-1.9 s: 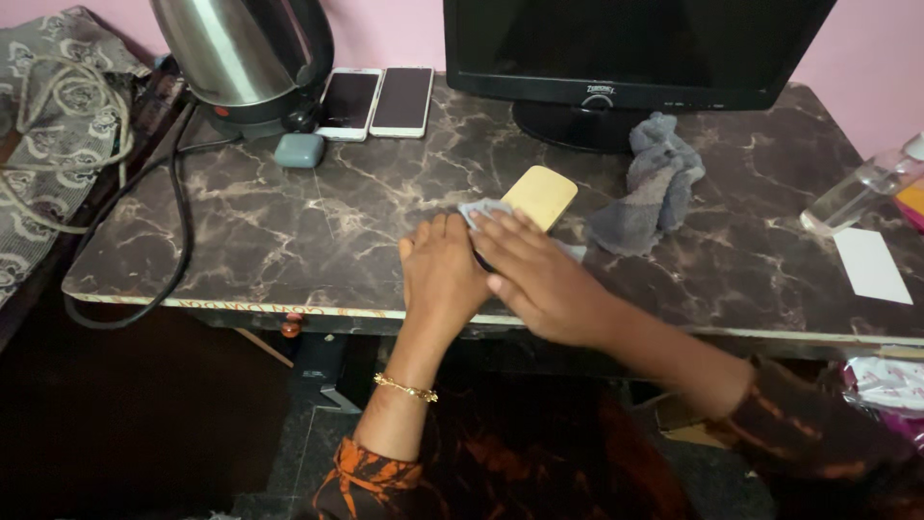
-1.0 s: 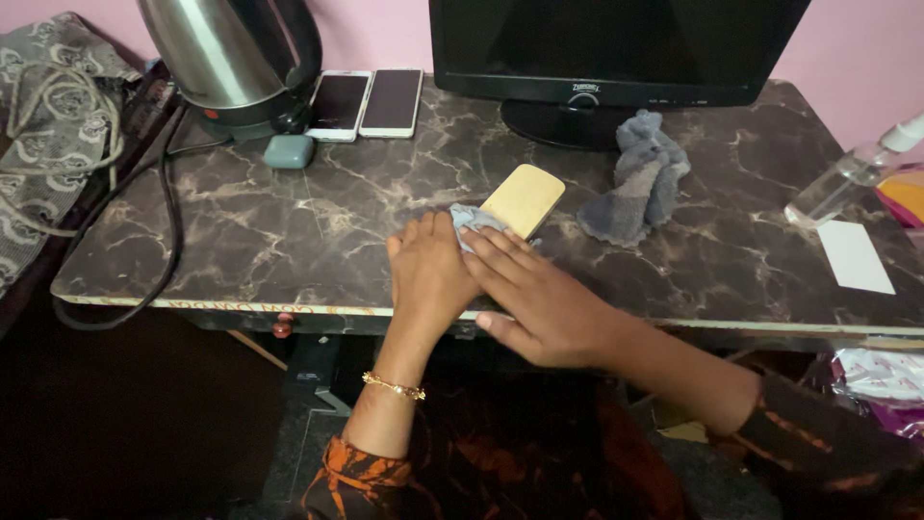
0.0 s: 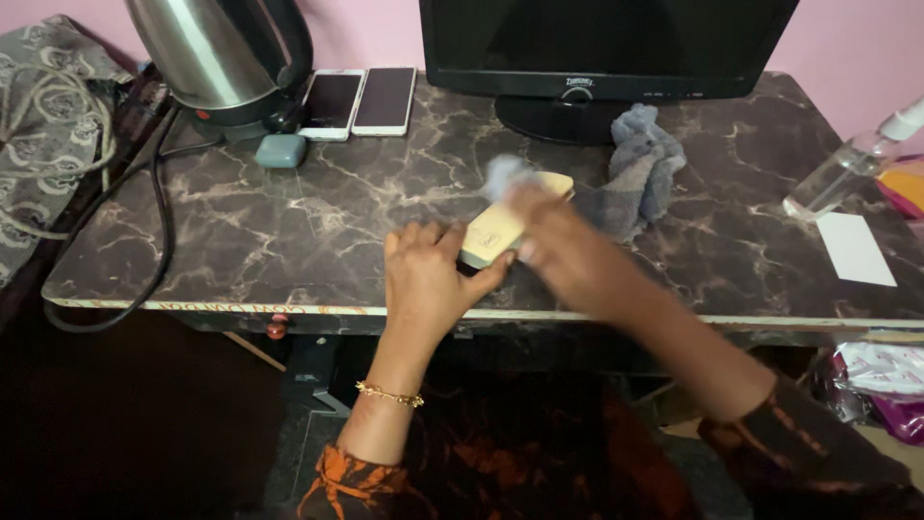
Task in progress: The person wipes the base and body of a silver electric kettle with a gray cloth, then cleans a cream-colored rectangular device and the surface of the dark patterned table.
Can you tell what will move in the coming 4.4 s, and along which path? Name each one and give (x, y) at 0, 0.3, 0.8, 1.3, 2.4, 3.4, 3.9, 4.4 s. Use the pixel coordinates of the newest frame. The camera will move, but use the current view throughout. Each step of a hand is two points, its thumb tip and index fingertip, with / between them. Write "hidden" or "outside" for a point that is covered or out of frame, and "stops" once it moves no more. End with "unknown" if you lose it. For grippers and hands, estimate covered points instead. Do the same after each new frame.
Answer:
cream rectangular power bank: (513, 220) (506, 215) (498, 216) (507, 205) (502, 199) (504, 213) stops
light gray cloth with orange marks: (511, 181) (548, 154) (512, 166) (469, 215) (463, 205) (725, 190) stops
dark blue-gray fluffy cloth: (638, 170) (638, 170) (638, 170) (638, 170) (638, 170) (558, 212) (560, 219) (542, 252)
left hand: (505, 265)/(462, 227) (499, 248)/(457, 239) (491, 249)/(459, 245) (483, 258)/(459, 247) (478, 252)/(455, 243) (497, 266)/(482, 218) (490, 278)/(488, 215) (494, 277)/(488, 217)
right hand: (527, 243)/(509, 198) (555, 201)/(532, 160) (538, 208)/(503, 183) (508, 269)/(473, 237) (510, 257)/(470, 225) (543, 204)/(543, 173) (499, 243)/(498, 223) (506, 238)/(508, 225)

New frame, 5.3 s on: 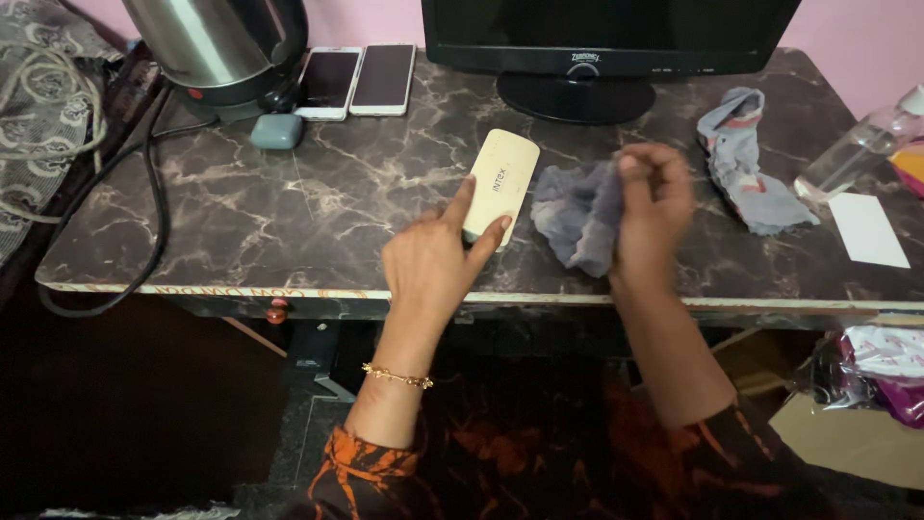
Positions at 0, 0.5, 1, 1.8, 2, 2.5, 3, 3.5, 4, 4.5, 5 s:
cream rectangular power bank: (500, 186) (501, 191) (493, 185) (491, 190) (493, 190) (501, 192) (507, 200) (507, 195) (506, 191) (505, 192) (504, 209)
light gray cloth with orange marks: (745, 165) (745, 165) (745, 165) (745, 165) (745, 165) (745, 165) (688, 111) (499, 194) (487, 199) (556, 184) (546, 196)
dark blue-gray fluffy cloth: (580, 214) (576, 191) (557, 195) (530, 206) (529, 201) (547, 190) (596, 151) stops
left hand: (512, 228)/(467, 176) (494, 226)/(459, 207) (488, 226)/(465, 205) (485, 228)/(465, 209) (485, 226)/(461, 212) (489, 229)/(466, 209) (489, 235)/(473, 204) (490, 238)/(472, 218) (485, 244)/(471, 210) (492, 239)/(478, 212) (510, 274)/(461, 190)
right hand: (624, 162)/(631, 156) (574, 140)/(575, 120) (513, 192)/(497, 166) (533, 174)/(507, 157) (535, 160)/(514, 143) (572, 127)/(556, 116) (695, 127)/(689, 108) (518, 227)/(501, 202) (503, 238)/(484, 215) (565, 167)/(538, 144) (555, 192)/(539, 168)

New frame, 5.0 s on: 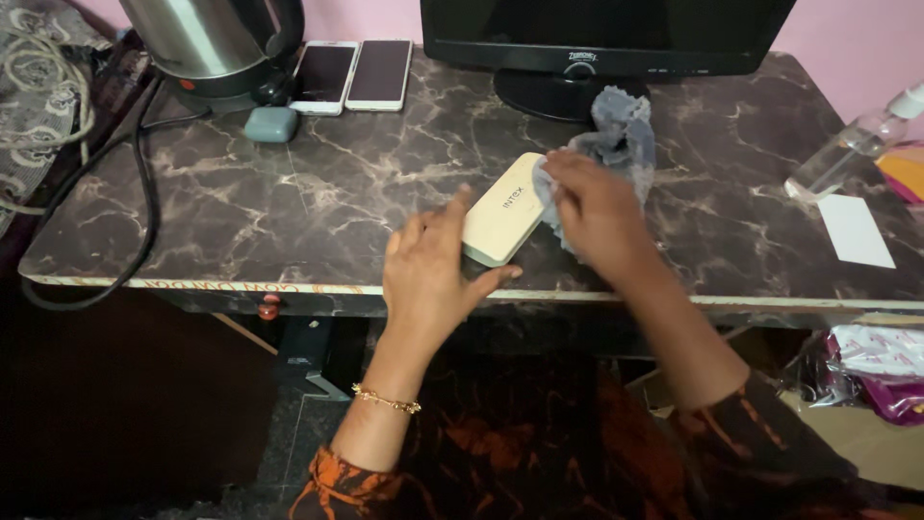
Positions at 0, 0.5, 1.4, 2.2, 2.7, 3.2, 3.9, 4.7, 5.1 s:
light gray cloth with orange marks: (552, 195) (501, 189) (577, 205) (736, 192) (736, 192) (736, 192) (736, 192) (658, 179) (509, 180)
dark blue-gray fluffy cloth: (618, 142) (618, 142) (618, 142) (558, 171) (576, 190) (602, 218) (571, 213) (627, 159) (627, 159)
left hand: (514, 273)/(465, 188) (503, 275)/(448, 168) (506, 277)/(440, 167) (505, 271)/(464, 201) (506, 270)/(463, 200) (504, 271)/(465, 203) (496, 273)/(448, 176) stops
right hand: (558, 191)/(543, 166) (530, 200)/(492, 181) (572, 196)/(541, 168) (548, 205)/(553, 193) (518, 234)/(515, 224) (540, 195)/(539, 193) (508, 258)/(478, 243) (654, 204)/(652, 183) (524, 204)/(504, 179)

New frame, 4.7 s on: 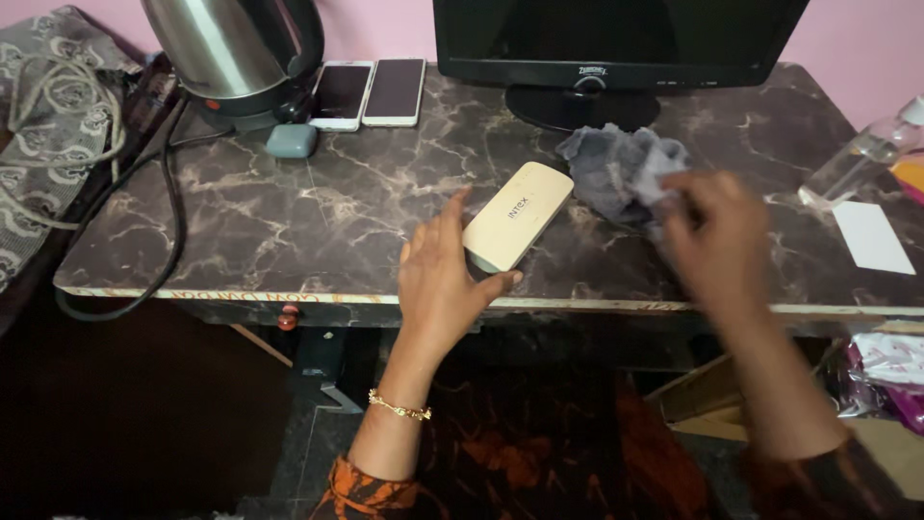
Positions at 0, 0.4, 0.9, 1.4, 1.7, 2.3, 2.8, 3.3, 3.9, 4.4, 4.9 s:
cream rectangular power bank: (518, 215) (512, 218) (518, 213) (523, 211) (517, 216) (525, 210) (519, 215) (523, 211) (506, 205) (503, 213) (497, 213)
light gray cloth with orange marks: (664, 181) (517, 184) (497, 185) (494, 226) (525, 176) (497, 224) (540, 151) (514, 199) (523, 159) (508, 156) (505, 171)
left hand: (516, 281)/(460, 186) (517, 283)/(462, 185) (511, 274)/(454, 179) (497, 269)/(450, 174) (519, 280)/(452, 175) (504, 260)/(453, 171) (520, 278)/(476, 196) (507, 278)/(476, 237) (500, 239)/(468, 244) (460, 216)/(460, 206) (502, 261)/(445, 183)
right hand: (661, 206)/(658, 185) (532, 207)/(512, 184) (495, 245)/(497, 190) (498, 285)/(470, 242) (533, 212)/(517, 169) (495, 284)/(478, 232) (541, 182)/(535, 147) (513, 269)/(502, 207) (531, 214)/(514, 161) (522, 203)/(506, 157) (504, 237)/(476, 206)

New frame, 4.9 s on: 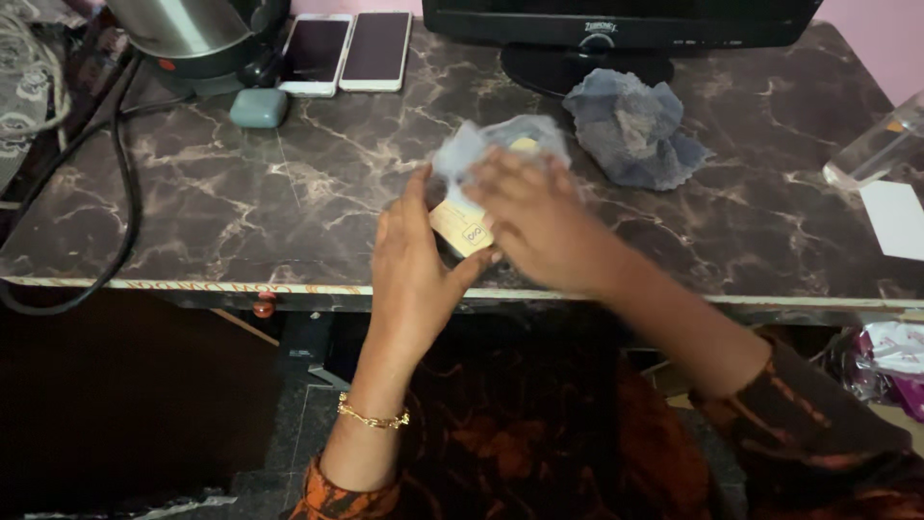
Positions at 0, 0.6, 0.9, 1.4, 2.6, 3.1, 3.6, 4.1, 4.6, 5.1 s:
cream rectangular power bank: (485, 201) (494, 200) (497, 201) (496, 201) (488, 202) (491, 205) (496, 202) (496, 204) (508, 217) (515, 215)
light gray cloth with orange marks: (494, 153) (506, 131) (788, 153) (675, 132) (675, 132) (675, 132) (675, 132) (675, 132) (691, 154) (563, 226)
dark blue-gray fluffy cloth: (635, 129) (635, 129) (635, 129) (572, 166) (580, 174) (600, 162) (594, 180) (595, 76) (548, 108) (548, 108)
left hand: (491, 255)/(424, 166) (494, 255)/(419, 166) (487, 257)/(417, 160) (488, 268)/(407, 148) (490, 262)/(408, 162) (492, 260)/(412, 164) (491, 260)/(411, 165) (491, 264)/(415, 169) (499, 278)/(430, 171) (498, 288)/(427, 169)
right hand: (494, 227)/(462, 190) (550, 158)/(531, 137) (656, 112)/(672, 76) (487, 225)/(481, 211) (497, 201)/(485, 193) (512, 179)/(498, 173) (512, 208)/(496, 195) outside (607, 201)/(616, 194) (483, 295)/(460, 226)

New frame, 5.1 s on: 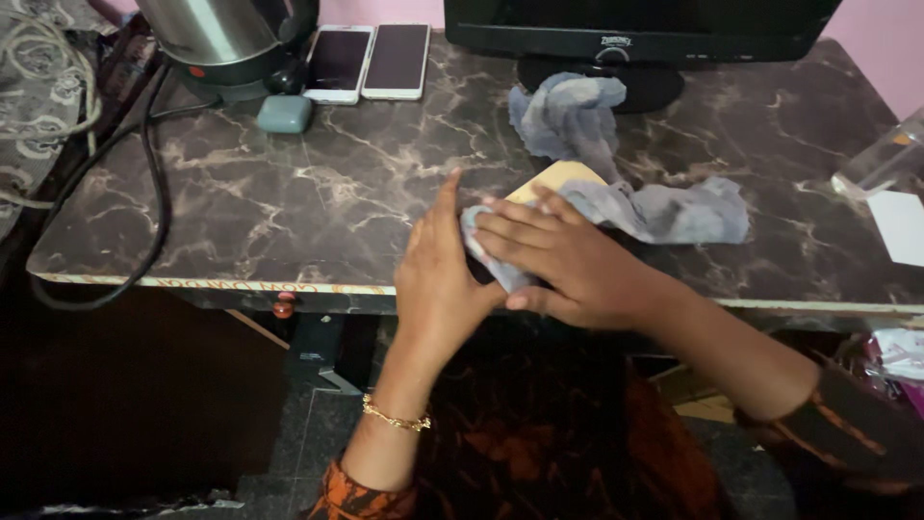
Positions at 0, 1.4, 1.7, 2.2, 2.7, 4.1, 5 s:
cream rectangular power bank: (536, 217) (526, 216) (524, 224) (545, 199) (536, 190) (529, 205) (517, 204)
light gray cloth with orange marks: (614, 214) (656, 195) (647, 207) (715, 205) (688, 216) (837, 226) (807, 262)
left hand: (518, 288)/(452, 172) (518, 281)/(477, 213) (514, 275)/(474, 222) (525, 246)/(479, 209) (508, 238)/(472, 231) (528, 246)/(513, 190) (526, 238)/(509, 193)
right hand: (507, 292)/(482, 228) (521, 202)/(525, 165) (512, 238)/(503, 202) (606, 154)/(604, 144) (527, 231)/(508, 212) (550, 224)/(599, 195) (541, 220)/(579, 192)

